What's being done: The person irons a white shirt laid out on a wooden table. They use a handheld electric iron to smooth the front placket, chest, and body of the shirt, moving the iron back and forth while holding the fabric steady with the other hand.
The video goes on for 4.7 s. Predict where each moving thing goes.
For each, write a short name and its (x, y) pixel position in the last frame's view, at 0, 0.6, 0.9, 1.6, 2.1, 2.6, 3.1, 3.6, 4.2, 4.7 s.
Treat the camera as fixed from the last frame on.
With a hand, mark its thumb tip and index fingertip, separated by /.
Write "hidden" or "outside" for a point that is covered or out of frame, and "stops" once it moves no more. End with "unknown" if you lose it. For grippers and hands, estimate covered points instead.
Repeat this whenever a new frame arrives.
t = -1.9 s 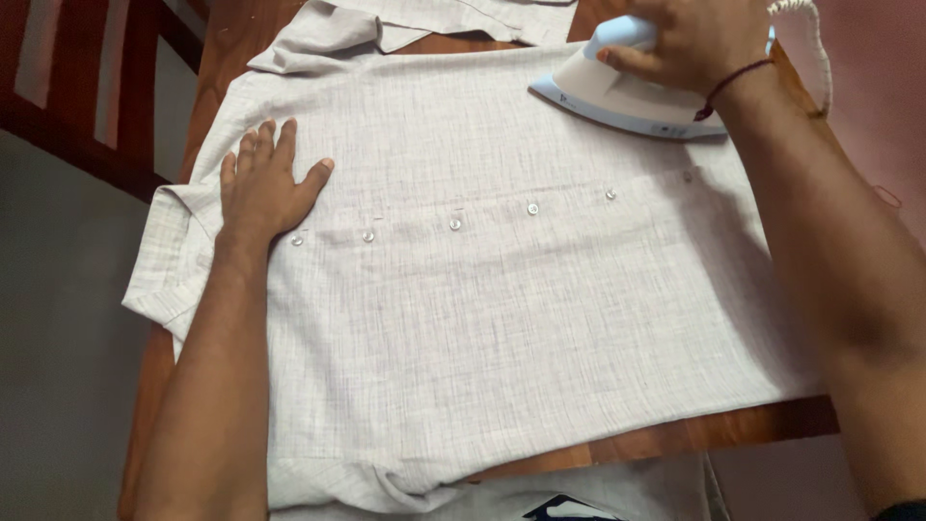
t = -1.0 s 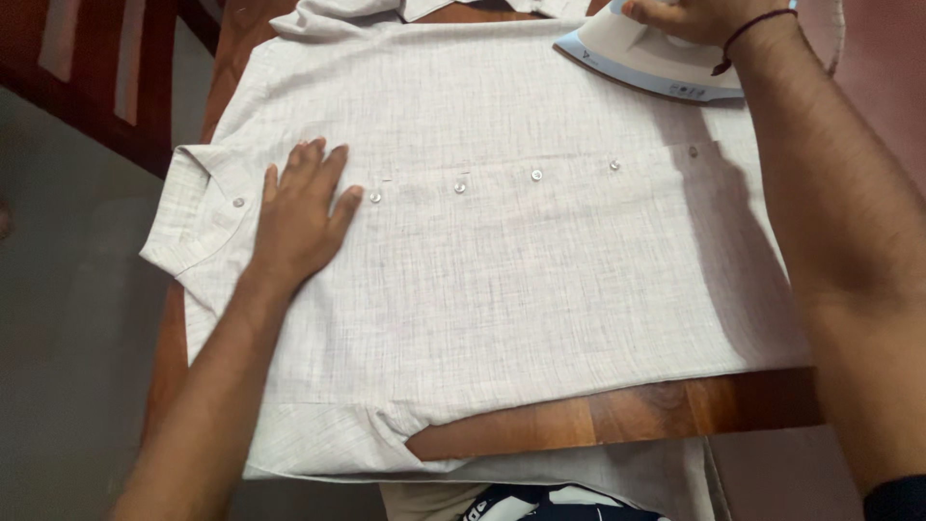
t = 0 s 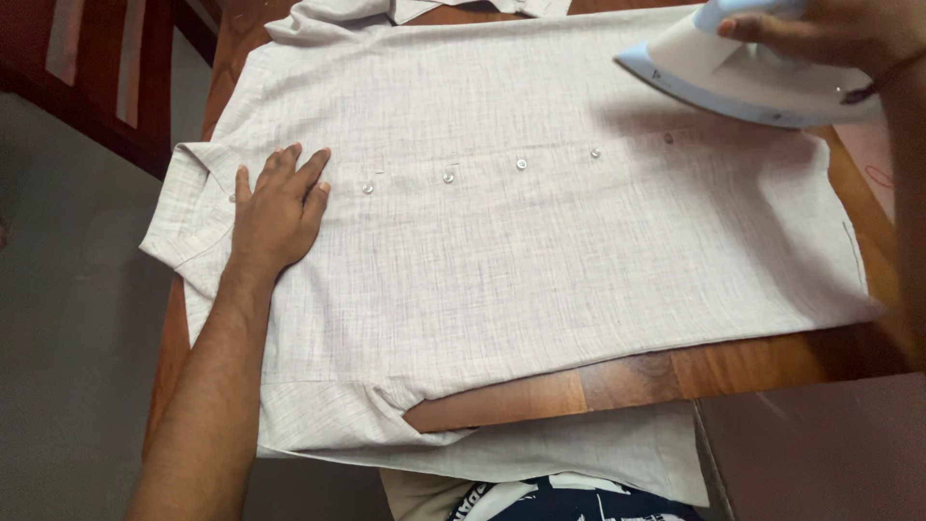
white and light blue electric iron: (745, 72) (495, 240) (479, 236) (473, 223) (521, 198) (556, 257) (581, 218) (624, 207) (720, 192) (767, 196)
left hand: (324, 187)/(325, 153) (327, 187)/(320, 157) (326, 183)/(316, 151) (346, 231)/(322, 184) (338, 239)/(315, 198) (336, 239)/(312, 200) (337, 241)/(309, 200) (337, 240)/(304, 201) stops
right hand: (724, 38)/(737, 9) (449, 236)/(491, 195) (422, 237)/(456, 194) (408, 212)/(458, 188) (454, 175)/(509, 161) (506, 273)/(548, 226) (513, 201)/(570, 179) (556, 182)/(612, 160) (664, 171)/(717, 144) (722, 182)/(773, 153)

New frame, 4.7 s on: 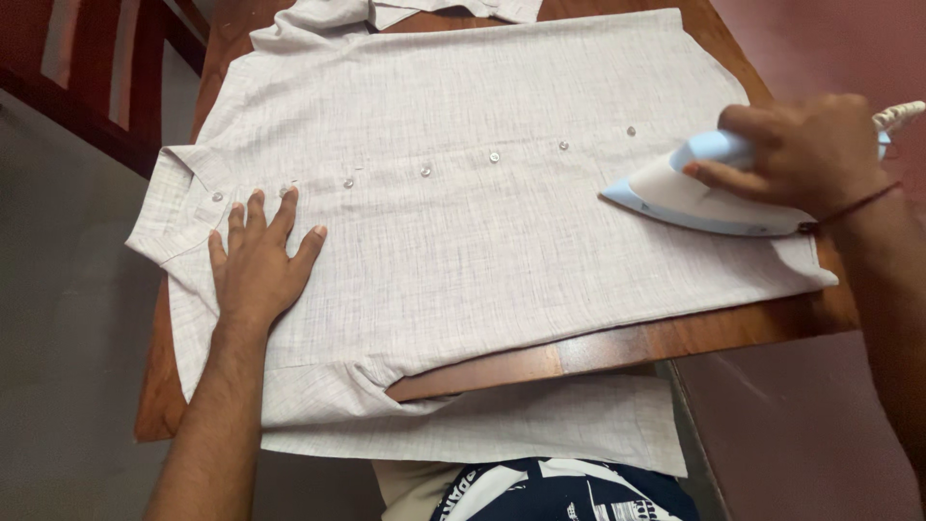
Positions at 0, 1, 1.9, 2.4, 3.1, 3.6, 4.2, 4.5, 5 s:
white and light blue electric iron: (738, 185) (511, 226) (356, 216) (404, 202) (468, 209) (510, 259) (518, 211) (543, 228) (573, 195)
left hand: (322, 233)/(291, 195) (262, 199)/(263, 186) (214, 179)/(235, 179) (249, 185)/(248, 187) (263, 199)/(255, 196) (262, 199)/(259, 202) (266, 204)/(260, 200) stops
right hand: (696, 172)/(743, 145) (450, 217)/(495, 180) (265, 212)/(315, 186) (325, 185)/(377, 166) (397, 203)/(451, 177) (463, 279)/(499, 228) (452, 200)/(505, 175) (485, 234)/(530, 193) (511, 186)/(562, 161)

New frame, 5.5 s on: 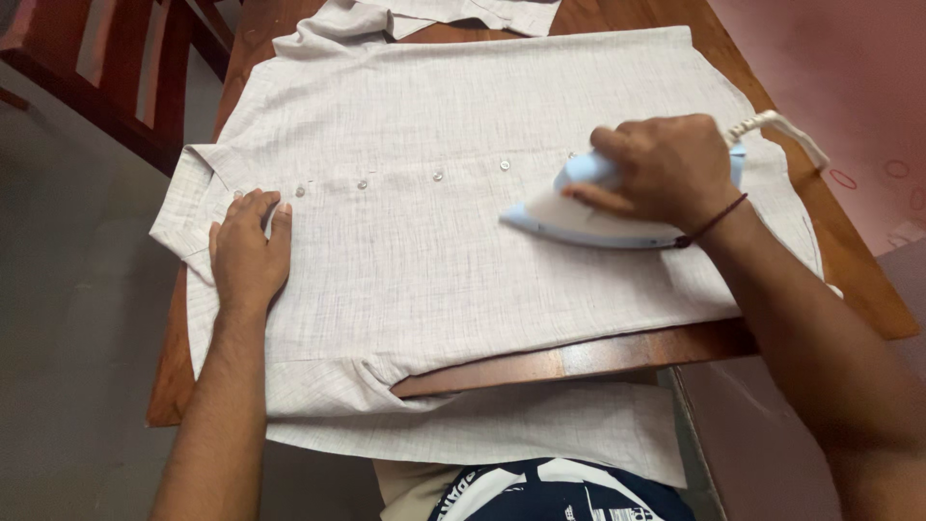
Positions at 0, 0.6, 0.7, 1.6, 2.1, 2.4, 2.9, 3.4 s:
white and light blue electric iron: (624, 200) (654, 220) (659, 213) (700, 195) (716, 203) (713, 184) (714, 199) (709, 183)
right hand: (566, 189)/(614, 166) (603, 220)/(643, 185) (607, 209)/(651, 178) (652, 187)/(694, 158) (672, 197)/(704, 167) (662, 164)/(722, 152) (665, 194)/(707, 165) (655, 159)/(723, 151)

